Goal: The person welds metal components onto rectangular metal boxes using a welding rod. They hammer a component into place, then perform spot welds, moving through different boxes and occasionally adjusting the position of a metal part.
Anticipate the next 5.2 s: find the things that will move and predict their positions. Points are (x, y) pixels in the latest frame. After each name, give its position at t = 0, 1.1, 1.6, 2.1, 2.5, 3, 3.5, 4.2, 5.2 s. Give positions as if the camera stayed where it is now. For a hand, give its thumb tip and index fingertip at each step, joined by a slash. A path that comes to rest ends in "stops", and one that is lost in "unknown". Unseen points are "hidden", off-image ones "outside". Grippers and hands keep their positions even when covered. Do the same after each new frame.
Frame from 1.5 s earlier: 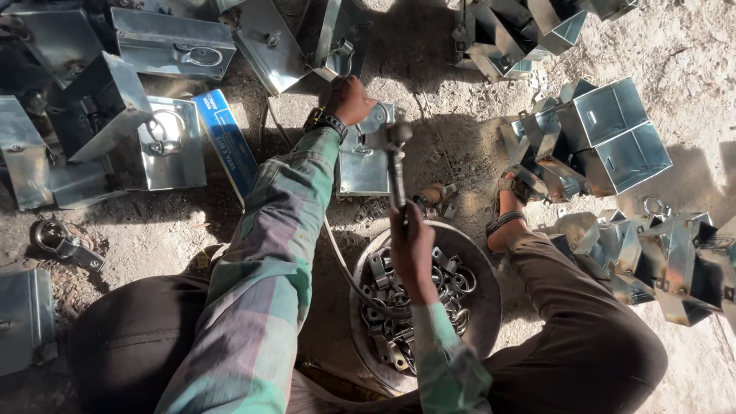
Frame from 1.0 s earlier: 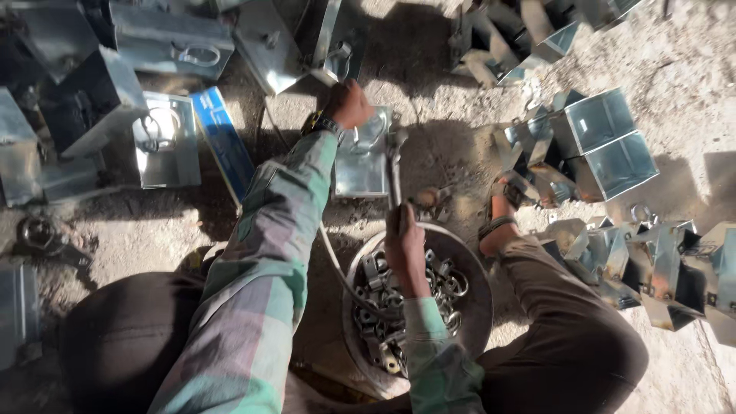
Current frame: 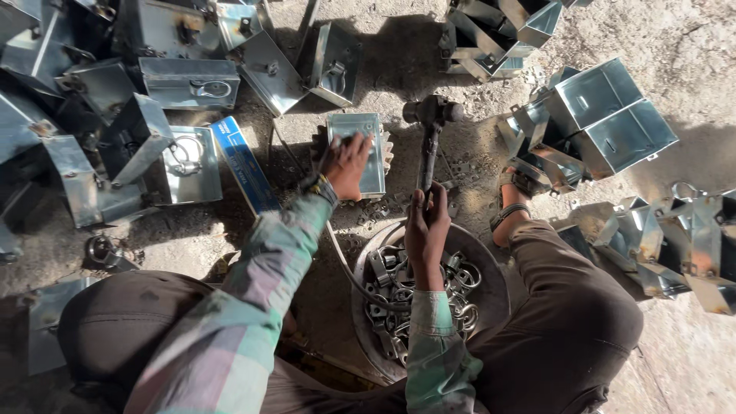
rectangular metal box with ring latch: (357, 155) (333, 114) (335, 116) (337, 114) (339, 162) (343, 158) (340, 143) stops
ball-peen hammer: (429, 149) (423, 156) (401, 168) (353, 210) (311, 284) (317, 284) (324, 284) stops
welding electrode holder with rod: (446, 193) (446, 193) (446, 193) (446, 193) (446, 193) (446, 193) (446, 193) (469, 185) (430, 251)
left hand: (357, 195)/(371, 149) (345, 116)/(329, 83) (346, 111)/(333, 83) (317, 114)/(323, 106) (337, 174)/(334, 174) (334, 152)/(332, 144) (336, 128)/(338, 120) (341, 122)/(339, 123) (337, 127)/(338, 124)
right hand: (418, 189)/(419, 184) (412, 197)/(417, 191) (388, 203)/(389, 205) (349, 233)/(354, 234) (313, 276)/(326, 272) (312, 287)/(326, 281) (440, 174)/(442, 185) (457, 178)/(457, 180) (394, 266)/(441, 252)

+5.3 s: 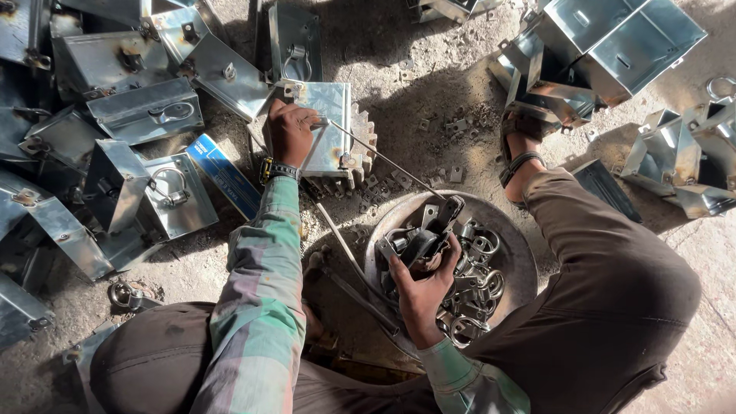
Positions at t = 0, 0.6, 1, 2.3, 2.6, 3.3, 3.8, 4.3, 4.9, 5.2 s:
rectangular metal box with ring latch: (320, 128) (319, 126) (319, 126) (317, 126) (323, 128) (318, 104) (303, 143) (312, 128) (307, 126) (307, 132)
ball-peen hammer: (339, 285) (339, 285) (339, 285) (339, 285) (336, 283) (330, 279) (326, 276) (368, 193) (331, 160) (356, 166)
welding electrode holder with rod: (432, 232) (433, 230) (434, 230) (451, 228) (453, 187) (434, 168) (426, 169) stops
left hand: (312, 116)/(312, 113) (307, 115)/(311, 113) (307, 118)/(312, 113) (310, 113)/(302, 111) (296, 140)/(280, 143) (325, 107)/(292, 97) (315, 102)/(266, 101) (328, 76)/(291, 80) (318, 78)/(285, 78) (304, 80)/(280, 79)
right hand: (394, 258)/(442, 230) (396, 257)/(443, 227) (398, 257)/(443, 226) (427, 234)/(458, 220) (467, 168)/(456, 172) (428, 176)/(431, 175) (329, 280)/(333, 275) (372, 221)/(382, 191) (349, 185)/(350, 153) (363, 185)/(369, 156)

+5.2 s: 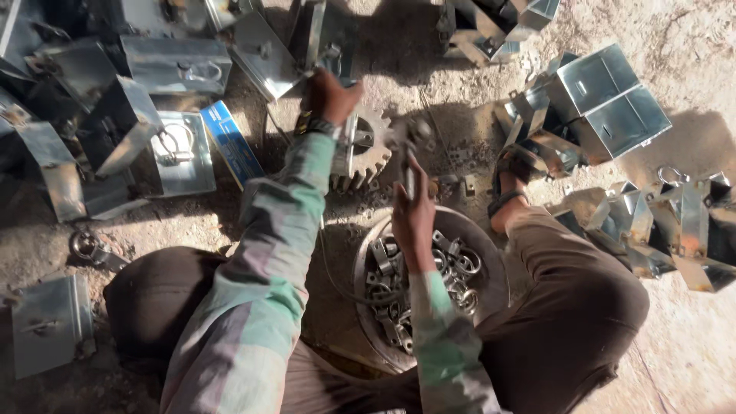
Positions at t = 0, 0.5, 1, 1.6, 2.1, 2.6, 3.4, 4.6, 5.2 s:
rectangular metal box with ring latch: (342, 129) (334, 97) (333, 141) (321, 155) (315, 151) (323, 141) (322, 140) (317, 136) (315, 134)
ball-peen hammer: (409, 163) (337, 244) (368, 227) (369, 172) (356, 175) (354, 245) (316, 278) stops
welding electrode holder with rod: (444, 187) (444, 187) (444, 187) (444, 187) (444, 187) (444, 187) (439, 193) (445, 232) (435, 229)
left hand: (354, 81)/(330, 75) (280, 63)/(292, 73) (293, 100)/(292, 99) (289, 122)/(292, 126) (282, 123)/(291, 127) (289, 113)/(294, 114) (280, 118)/(280, 114) (278, 105)/(276, 111) (279, 102)/(283, 109)
right hand: (399, 185)/(413, 159) (329, 253)/(337, 234) (360, 226)/(368, 212) (377, 184)/(379, 168) (359, 188)/(365, 169) (344, 250)/(360, 231) (445, 179)/(447, 187) (406, 248)/(459, 225) (395, 250)/(448, 221)

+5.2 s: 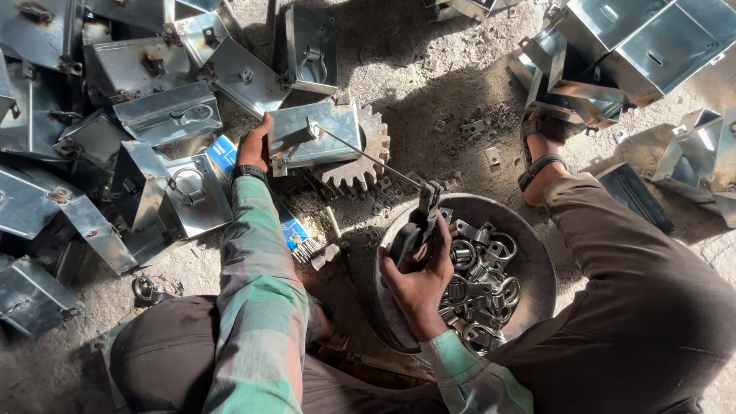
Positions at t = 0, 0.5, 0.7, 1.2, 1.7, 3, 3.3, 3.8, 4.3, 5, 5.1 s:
rectangular metal box with ring latch: (313, 135) (313, 131) (311, 131) (313, 133) (314, 130) (356, 123) (355, 110) (363, 107) (363, 105) stops
welding electrode holder with rod: (417, 224) (435, 213) (445, 210) (455, 211) (458, 205) (343, 279) (291, 267) (293, 262) (278, 274) stops
left hand: (267, 113)/(277, 118) (269, 114)/(277, 114) (267, 114)/(279, 118) (268, 117)/(272, 119) (268, 114)/(281, 119) (338, 85)/(329, 102) (341, 68)/(334, 79) (350, 65)/(336, 71) (343, 67)/(329, 66) (340, 61)/(331, 78) (341, 64)/(331, 77)
right hand: (383, 252)/(436, 211) (391, 248)/(441, 208) (396, 244)/(443, 208) (400, 244)/(449, 209) (401, 239)/(447, 206) (436, 262)/(488, 217) (414, 257)/(456, 209) (410, 256)/(447, 209) (404, 258)/(438, 209) (410, 253)/(424, 216) (409, 254)/(434, 216)

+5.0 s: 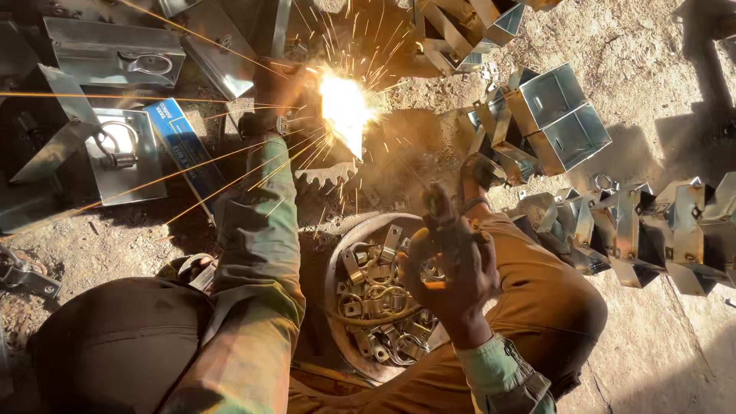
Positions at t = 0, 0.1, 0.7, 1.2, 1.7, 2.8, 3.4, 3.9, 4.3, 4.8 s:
welding electrode holder with rod: (439, 225) (438, 223) (430, 218) (426, 217) (428, 213) (559, 225) (598, 234) (417, 194) (394, 214) (403, 203)
left hand: (320, 69)/(302, 82) (319, 73)/(301, 80) (313, 73)/(288, 65) (313, 74)/(290, 65) (313, 73)/(291, 65) (329, 100)/(288, 67) (178, 46)/(142, 50) (175, 134)/(168, 149) (186, 146)/(176, 157) (205, 161)/(183, 164)
right hand: (404, 252)/(445, 217) (405, 252)/(454, 217) (399, 251)/(450, 216) (396, 250)/(446, 208) (398, 248)/(447, 204) (453, 223)/(540, 207) (483, 216)/(548, 205) (411, 183)/(411, 185) (403, 201)/(410, 196) (457, 184)/(470, 198)

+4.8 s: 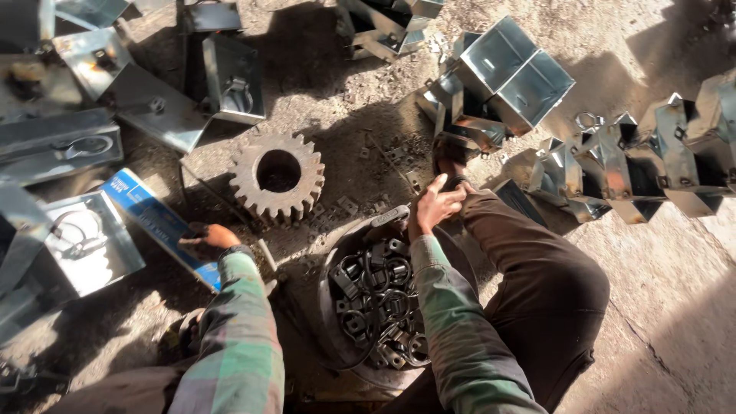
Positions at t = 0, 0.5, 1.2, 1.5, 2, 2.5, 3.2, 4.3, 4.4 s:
open metal box with slot: (498, 55) (503, 43) (274, 137) (267, 173) stops
metal ring latch: hidden hidden hidden hidden (343, 268) (338, 247) (357, 144) (270, 160) (271, 158)
left hand: (189, 226)/(170, 235) (206, 240)/(166, 241) (196, 225)/(181, 234) (197, 227)/(181, 236) (203, 215)/(191, 224) (158, 157)/(165, 158) (338, 119)/(344, 117) (263, 136)/(261, 146) (265, 135)/(263, 145)
right hand: (440, 174)/(458, 183) (481, 102)/(493, 86) (320, 173)/(321, 179) (318, 202)/(313, 191) (339, 267)/(342, 254) (342, 240)/(339, 235) (371, 183)/(361, 174) (282, 332)/(295, 291) (283, 330)/(291, 290)

